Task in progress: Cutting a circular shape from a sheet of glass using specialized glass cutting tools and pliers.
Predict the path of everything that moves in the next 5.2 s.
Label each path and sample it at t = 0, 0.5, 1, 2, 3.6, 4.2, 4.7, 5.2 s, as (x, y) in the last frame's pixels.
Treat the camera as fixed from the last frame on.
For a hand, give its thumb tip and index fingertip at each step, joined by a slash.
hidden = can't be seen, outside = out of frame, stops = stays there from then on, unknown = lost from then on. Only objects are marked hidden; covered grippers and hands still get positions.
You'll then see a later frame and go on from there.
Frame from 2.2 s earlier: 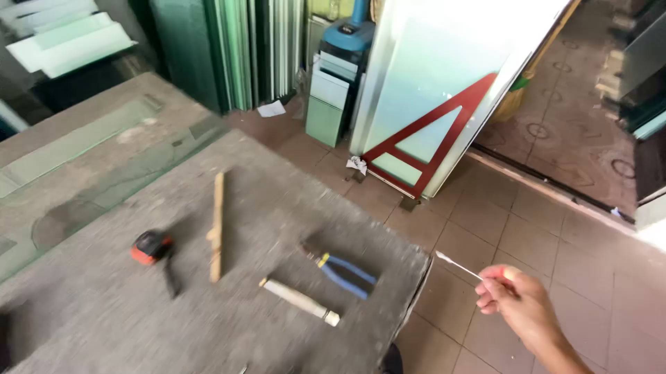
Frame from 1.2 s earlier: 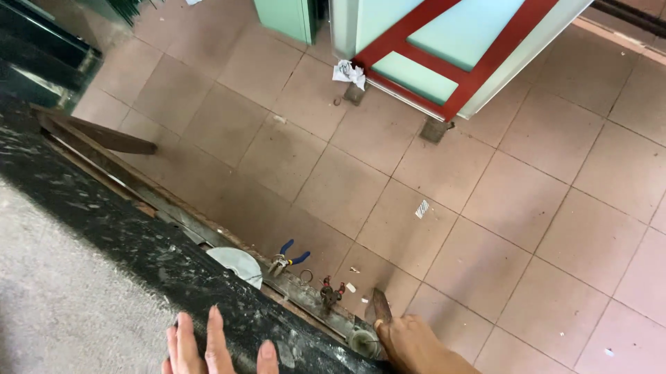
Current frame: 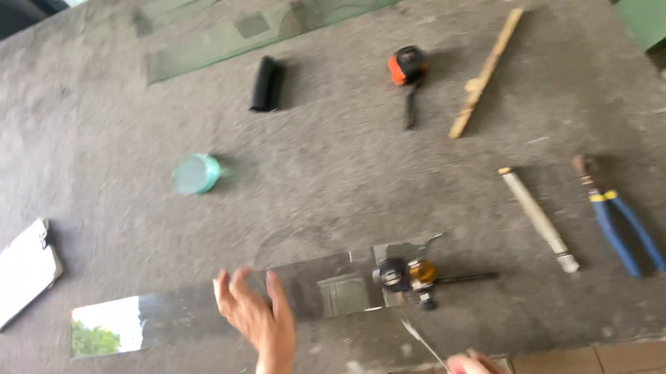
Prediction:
thin white oil swab: hidden (428, 313) (373, 308) (487, 152) (482, 128) stops
black circle glass cutter with orange oil cup: (418, 277) (418, 277) (418, 277) (418, 277) hidden hidden (396, 302) (327, 331)
left hand: (274, 273)/(246, 265) (249, 256)/(208, 247) stops

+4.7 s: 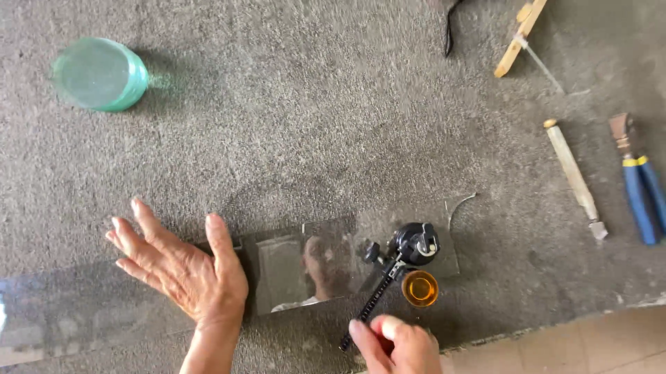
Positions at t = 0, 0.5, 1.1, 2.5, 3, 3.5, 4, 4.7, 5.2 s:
black circle glass cutter with orange oil cup: (401, 268) (339, 321) (344, 304) (451, 243) (450, 255) (425, 278) (449, 249) (322, 134) (323, 130)
pen-style glass cutter with brass end: (575, 179) (575, 179) (575, 179) (575, 179) (575, 179) (575, 179) (575, 179) (462, 281) (494, 286)
left hand: (219, 217)/(133, 207) (217, 219)/(122, 214) (224, 220)/(127, 214) (231, 212)/(144, 199) (399, 277)/(373, 212) (399, 271)/(394, 222) (432, 265)/(420, 242) (320, 160)/(263, 132) (239, 204)/(170, 172)
right hand: (362, 329)/(379, 340) (352, 305)/(344, 268) (351, 298)/(316, 252) (477, 258)/(528, 230) (459, 234)/(476, 199) (404, 261)/(409, 238) (566, 217)/(597, 201) (477, 300)/(485, 291) (492, 316)/(498, 306)

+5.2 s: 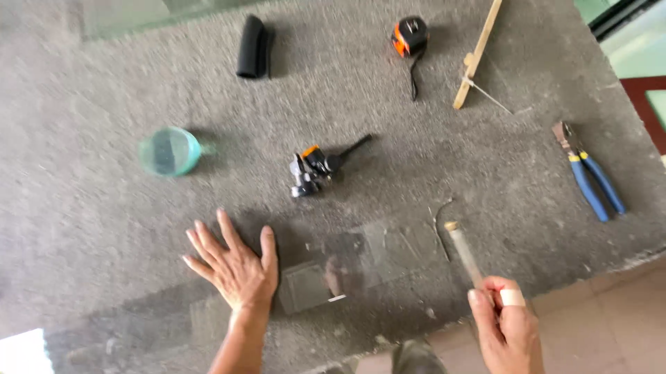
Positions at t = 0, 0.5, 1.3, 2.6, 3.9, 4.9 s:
pen-style glass cutter with brass end: (473, 272) (455, 281) (421, 250) (408, 273) (496, 311) (473, 297)
long clear glass strip: (224, 304) (224, 304) (224, 304) (224, 304) (224, 304) (243, 275)
left hand: (266, 233)/(215, 215) (266, 232)/(218, 216) (265, 234)/(218, 217) (263, 235)/(214, 218) (295, 290)/(297, 299) (318, 257)/(327, 257)
right hand: (475, 296)/(480, 289) (428, 273)/(427, 263) (400, 243)/(401, 242) (394, 260)/(404, 262) (459, 289)/(458, 291) (453, 286)/(448, 289)

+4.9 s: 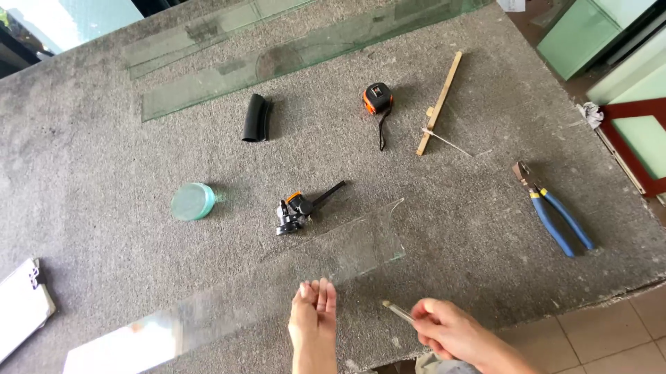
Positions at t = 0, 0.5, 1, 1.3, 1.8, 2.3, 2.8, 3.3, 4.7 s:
pen-style glass cutter with brass end: (418, 325) (406, 315) (386, 284) (386, 281) (471, 303) (483, 226) stops
blue-handled pliers: (548, 208) (548, 208) (548, 208) (548, 208) (548, 208) (548, 208) (565, 243) outside outside
long clear glass strip: (241, 299) (253, 304) (257, 307) (247, 309) (218, 316) (216, 308) (227, 294) stops
clear glass disc: hidden hidden hidden hidden (401, 306) (401, 306) (401, 306) (401, 306) (422, 330)
left hand: (301, 285)/(310, 285) (308, 304)/(317, 301) (306, 316)/(315, 312) (303, 313)/(312, 308) (303, 284)/(312, 281) (362, 298)/(349, 287) (397, 309)/(373, 291) (399, 323)/(372, 304) (408, 333)/(389, 307)
right hand: (415, 315)/(414, 319) (398, 309)/(393, 311) (388, 279)/(373, 274) (387, 274)/(373, 269) (475, 304)/(469, 296) (521, 224)/(548, 199) (563, 258)/(568, 265) outside outside

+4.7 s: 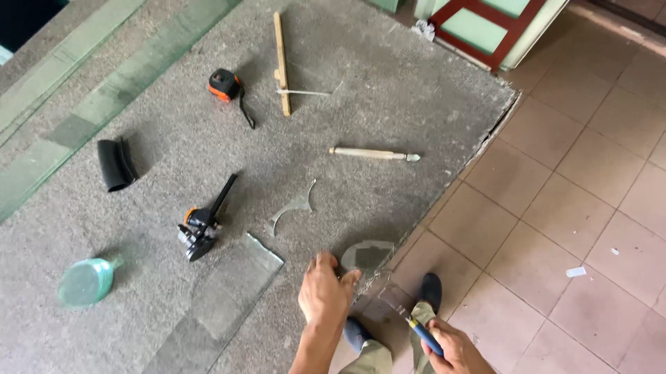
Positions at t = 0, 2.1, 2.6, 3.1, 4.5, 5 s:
blue-handled pliers: (416, 327) hidden hidden hidden (414, 145) (411, 118)
clear glass disc: (366, 264) (349, 256) (305, 280) (69, 268) (81, 263) (81, 263)
curved glass offcut: (297, 205) (297, 205) (297, 205) (297, 205) (302, 224) hidden
left hand: (356, 273)/(331, 261) (341, 256)/(325, 243) (284, 282)/(284, 283) (70, 282)/(66, 285) (297, 260)/(293, 248) unknown

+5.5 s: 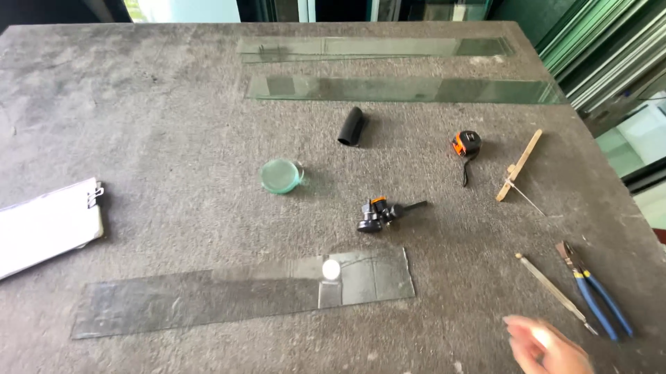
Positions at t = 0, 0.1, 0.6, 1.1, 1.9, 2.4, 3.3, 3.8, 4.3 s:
black circle glass cutter with orange oil cup: (383, 214) (383, 214) (384, 197) (438, 265) (436, 300) (429, 288) hidden hidden (423, 312)
right hand: (520, 342)/(515, 322) (475, 286)/(473, 269) (404, 204)/(403, 199) (468, 281)/(469, 271) (460, 318)/(463, 305) (475, 293)/(476, 290) unknown

